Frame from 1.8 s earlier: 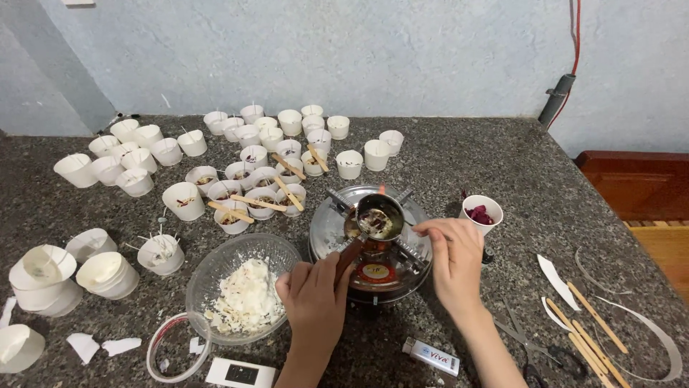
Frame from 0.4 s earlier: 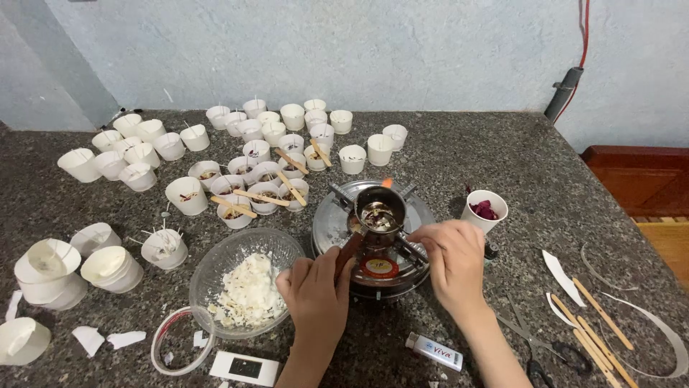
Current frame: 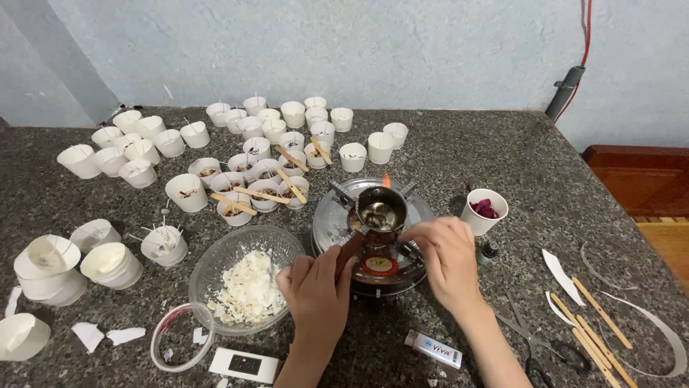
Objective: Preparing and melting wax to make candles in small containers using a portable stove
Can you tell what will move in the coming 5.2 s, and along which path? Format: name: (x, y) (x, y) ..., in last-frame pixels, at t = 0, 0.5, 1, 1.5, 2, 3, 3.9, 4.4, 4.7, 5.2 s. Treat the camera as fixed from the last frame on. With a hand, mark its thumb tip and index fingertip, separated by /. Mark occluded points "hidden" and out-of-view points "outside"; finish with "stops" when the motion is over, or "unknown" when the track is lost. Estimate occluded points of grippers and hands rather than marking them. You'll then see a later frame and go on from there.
small metal pot with wooden handle: (380, 214) (381, 216) (379, 215) (379, 215) (379, 216) (380, 217) (392, 200) (382, 207) stops
thin metal spoon: (395, 235) (400, 226) (402, 230) (407, 216) (412, 213) (411, 213) (409, 207) (411, 213) stops
left hand: (354, 261)/(339, 253) (355, 261)/(341, 254) (352, 260)/(339, 253) (354, 261)/(339, 251) (354, 260)/(340, 252) (355, 260)/(341, 253) (364, 244)/(350, 235) (351, 248)/(338, 237) stops
right hand: (424, 233)/(404, 237) (428, 228)/(410, 228) (437, 227)/(414, 235) (439, 218)/(420, 216) (442, 215)/(421, 211) (443, 217)/(422, 214) (445, 206)/(422, 210) (440, 203)/(422, 213) (447, 206)/(429, 211) (438, 214)/(420, 219)

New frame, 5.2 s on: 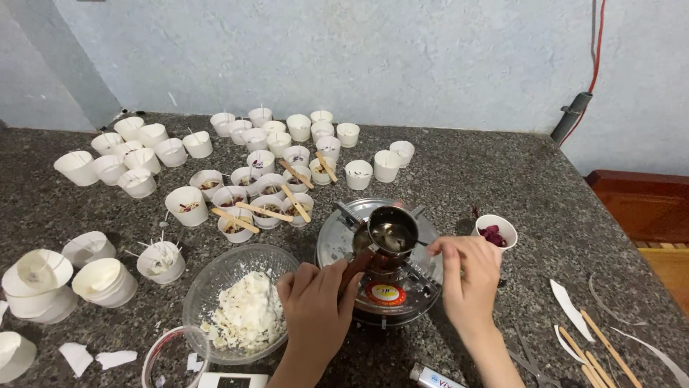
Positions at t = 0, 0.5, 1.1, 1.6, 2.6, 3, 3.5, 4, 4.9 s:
right hand: (450, 247)/(431, 249) (462, 233)/(440, 235) (455, 257)/(433, 263) (452, 264)/(428, 265) (451, 255)/(427, 256) (457, 260)/(433, 262) (456, 253)/(434, 251) (448, 256)/(426, 259) (450, 255)/(429, 260)

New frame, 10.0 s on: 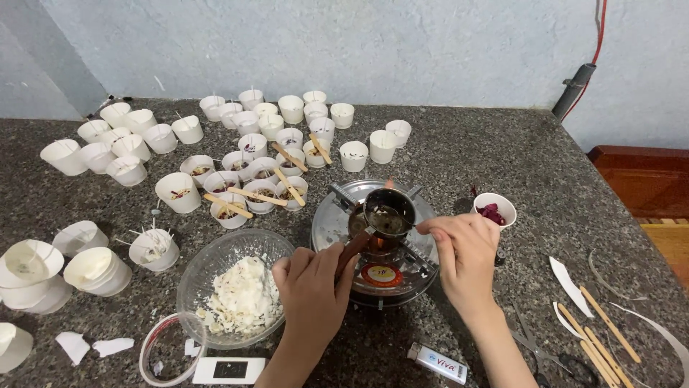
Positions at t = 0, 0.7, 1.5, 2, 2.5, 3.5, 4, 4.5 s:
thin metal spoon: (411, 224) (407, 225) (404, 224) (403, 226) (406, 227) (414, 221) (422, 215) (418, 222)
right hand: (435, 228)/(420, 231) (429, 229)/(416, 231) (426, 229)/(413, 229) (429, 230)/(413, 231) (429, 229)/(415, 229) (441, 223)/(424, 224) (459, 216)/(439, 215) (449, 223)/(431, 223)

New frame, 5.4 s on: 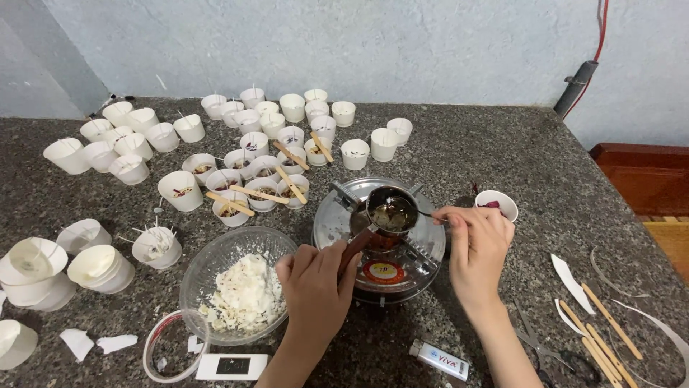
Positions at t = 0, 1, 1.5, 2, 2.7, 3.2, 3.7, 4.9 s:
thin metal spoon: (422, 213) (425, 213) (424, 212) (421, 217) (421, 225) (432, 232) (417, 240) (417, 240)
small dark green bottle: (499, 257) (499, 257) (499, 257) (499, 257) (499, 257) (499, 257) (507, 258) (415, 194)
right hand: (454, 216)/(437, 214) (457, 212)/(438, 213) (458, 213)/(438, 214) (450, 217)/(433, 221) (448, 213)/(428, 222) (463, 239)/(437, 204) (486, 253)/(511, 256) (397, 195)/(403, 179)

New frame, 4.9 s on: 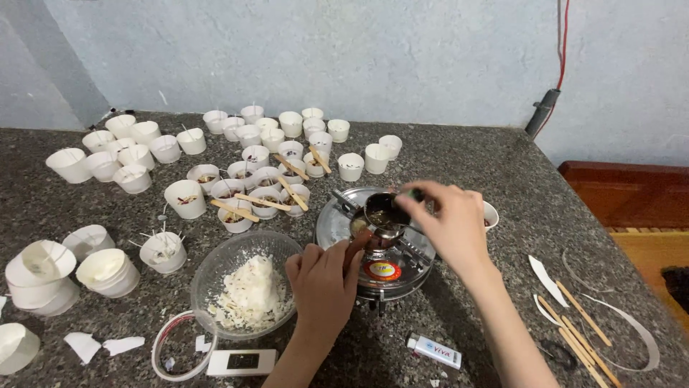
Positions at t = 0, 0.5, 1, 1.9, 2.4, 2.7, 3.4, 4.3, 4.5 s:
small metal pot with wooden handle: (385, 216) (386, 219) (386, 219) (386, 218) (385, 220) (384, 220) (384, 217) (468, 268) (483, 284)
thin metal spoon: (419, 229) (419, 229) (419, 229) (419, 229) (419, 229) (419, 229) (421, 214) (536, 295) (536, 295)
small dark green bottle: (412, 196) (484, 251) (469, 263) (469, 263) (469, 263) hidden hidden hidden hidden
left hand: (360, 253)/(348, 248) (360, 256)/(347, 247) (358, 255)/(347, 249) (359, 254)/(347, 246) (361, 255)/(346, 246) (358, 256)/(345, 249) (359, 254)/(347, 245) (443, 317)/(432, 310) (477, 341)/(457, 327)
right hand: (396, 197)/(401, 184) (463, 257)/(477, 245) (443, 271)/(441, 268) (378, 310)/(396, 317) (398, 298)/(414, 315) (415, 232)/(412, 218) (444, 202)/(425, 208) (463, 340)/(444, 311) (473, 351)/(456, 321)

